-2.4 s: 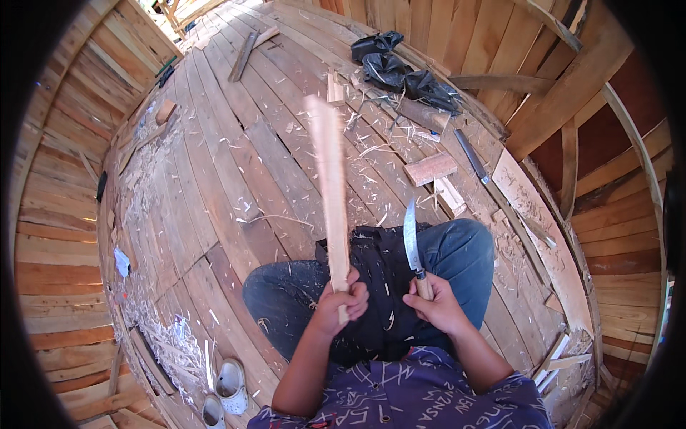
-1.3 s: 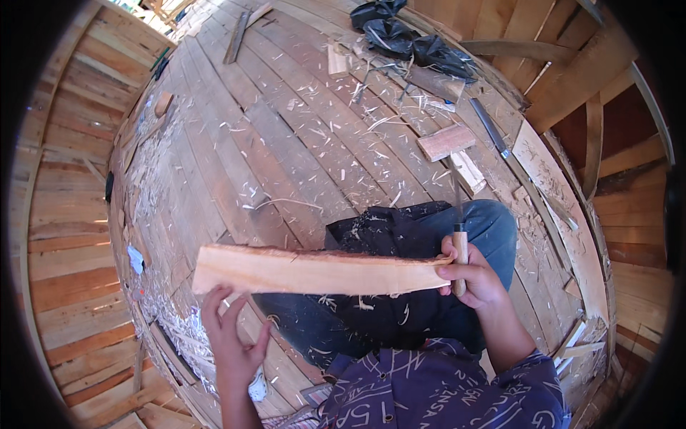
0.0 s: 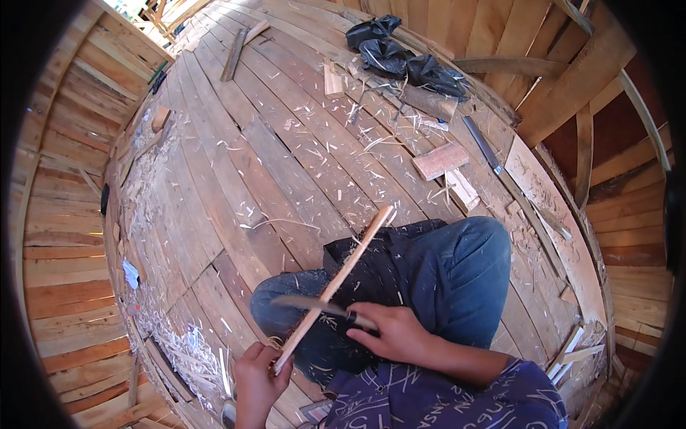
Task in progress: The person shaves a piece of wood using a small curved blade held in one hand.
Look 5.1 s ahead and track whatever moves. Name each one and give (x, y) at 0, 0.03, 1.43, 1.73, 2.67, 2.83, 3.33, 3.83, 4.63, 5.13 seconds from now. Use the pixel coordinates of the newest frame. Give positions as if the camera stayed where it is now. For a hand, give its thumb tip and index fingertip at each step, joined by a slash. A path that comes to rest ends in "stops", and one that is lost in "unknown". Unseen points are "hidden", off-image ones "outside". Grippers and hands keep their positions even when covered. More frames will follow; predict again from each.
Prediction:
long flat wooden slat: (334, 287) (335, 287) (327, 281) (330, 274) (330, 270) (326, 271) (314, 268) (307, 271) (307, 274) (320, 276)
curved knife with wooden handle: (327, 309) (323, 315) (382, 234) (339, 301) (468, 157) (369, 247) (407, 176) (310, 296) (325, 235) (360, 263)
left hand: (287, 358)/(279, 357) (289, 359)/(282, 358) (289, 356)/(280, 362) (289, 356)/(280, 357) (293, 360)/(284, 361) (297, 356)/(288, 357) (295, 352)/(283, 353) (296, 354)/(288, 346) (302, 357)/(291, 358) (309, 359)/(299, 357)
right hand: (355, 329)/(353, 310) (353, 332)/(351, 314) (400, 261)/(410, 256) (366, 316)/(375, 302) (473, 178)/(483, 188) (399, 262)/(418, 259) (421, 197)/(434, 209) (337, 307)/(362, 295) (369, 232)/(387, 229) (389, 281)/(406, 273)

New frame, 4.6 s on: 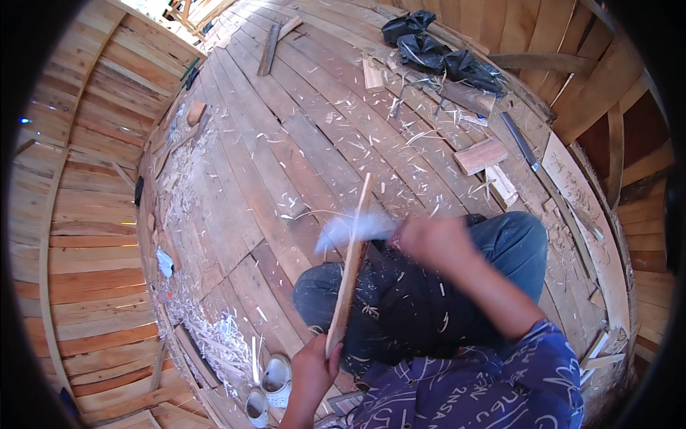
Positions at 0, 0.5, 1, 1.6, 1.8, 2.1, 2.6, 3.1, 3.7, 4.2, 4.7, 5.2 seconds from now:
long flat wooden slat: (352, 265) (365, 267) (377, 269) (373, 267) (378, 268) (375, 268) (376, 263) (385, 259) (385, 257) (388, 259) (390, 263) (394, 262)
curved knife with wooden handle: (373, 226) (408, 255) (411, 254) (402, 261) (497, 148) (413, 234) (404, 258) (496, 198) (411, 255) (394, 284) (500, 193) (537, 154)
left hand: (341, 348)/(330, 348) (348, 349)/(338, 347) (354, 355)/(345, 350) (349, 352)/(342, 350) (350, 353)/(343, 351) (351, 354)/(344, 350) (354, 348)/(346, 346) (359, 347)/(351, 344) stops
right hand: (417, 224)/(434, 222) (436, 273)/(451, 267) (445, 270)/(458, 262) (433, 263)/(450, 256) (501, 176)/(511, 184) (447, 240)/(466, 233) (427, 263)/(449, 253) (493, 216)/(507, 219) (433, 270)/(459, 264) (418, 296)/(443, 286) (497, 218)/(515, 224) (537, 174)/(545, 188)

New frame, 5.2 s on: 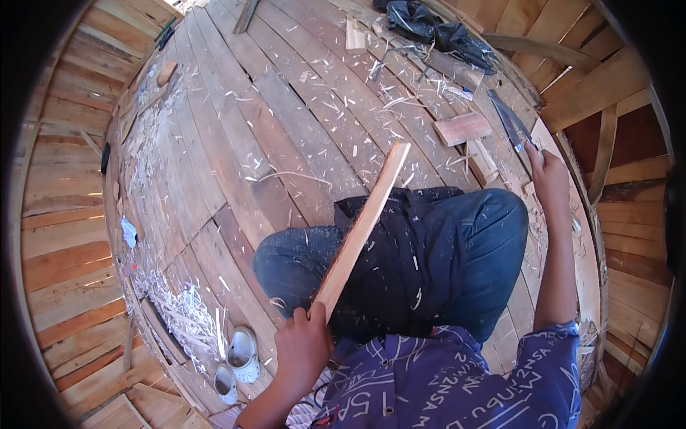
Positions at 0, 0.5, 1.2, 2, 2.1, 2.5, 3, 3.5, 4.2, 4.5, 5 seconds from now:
long flat wooden slat: (361, 231) (326, 224) (336, 254) (359, 258) (360, 259) (365, 258) (362, 258) (364, 255) (355, 252) (354, 254) (353, 259)
curved knife with wooden handle: (521, 132) (347, 234) (362, 254) (427, 231) (434, 221) (406, 228) (429, 208) (421, 213) (421, 211) (379, 248) (376, 281)
left hand: (322, 324)/(316, 317) (311, 303)/(291, 296) (292, 322)/(272, 307) (296, 326)/(284, 322) (297, 328)/(286, 323) (301, 331)/(290, 325) (304, 329)/(294, 326) (306, 330)/(296, 327) (310, 330)/(299, 329) (310, 334)/(299, 330) (309, 335)/(301, 335)
right hand: (519, 152)/(526, 167) (376, 265)/(392, 242) (407, 248)/(399, 247) (443, 273)/(447, 243) (449, 268)/(454, 237) (426, 282)/(424, 254) (424, 283)/(425, 250) (425, 285)/(425, 253) (442, 257)/(446, 223) (430, 266)/(433, 236) (423, 289)/(421, 264)

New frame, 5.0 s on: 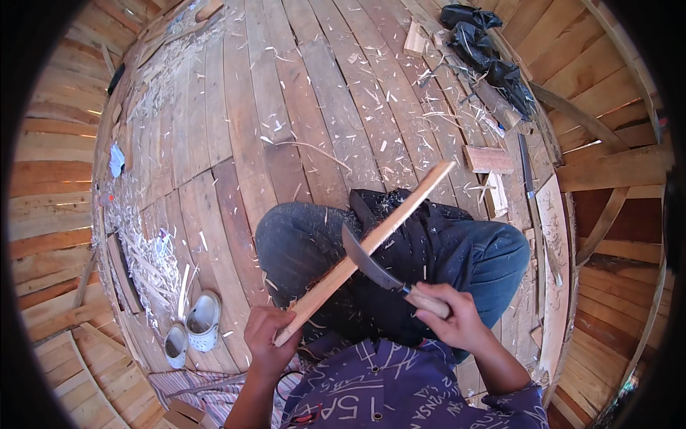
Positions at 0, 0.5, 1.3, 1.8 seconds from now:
long flat wooden slat: (363, 252) (357, 236) (372, 248) (368, 254)
curved knife with wooden handle: (387, 280) (420, 241) (446, 235) (458, 213)
right hand: (432, 299)/(436, 274) (433, 290)/(441, 268) (441, 301)/(446, 274) (441, 278)/(452, 251)

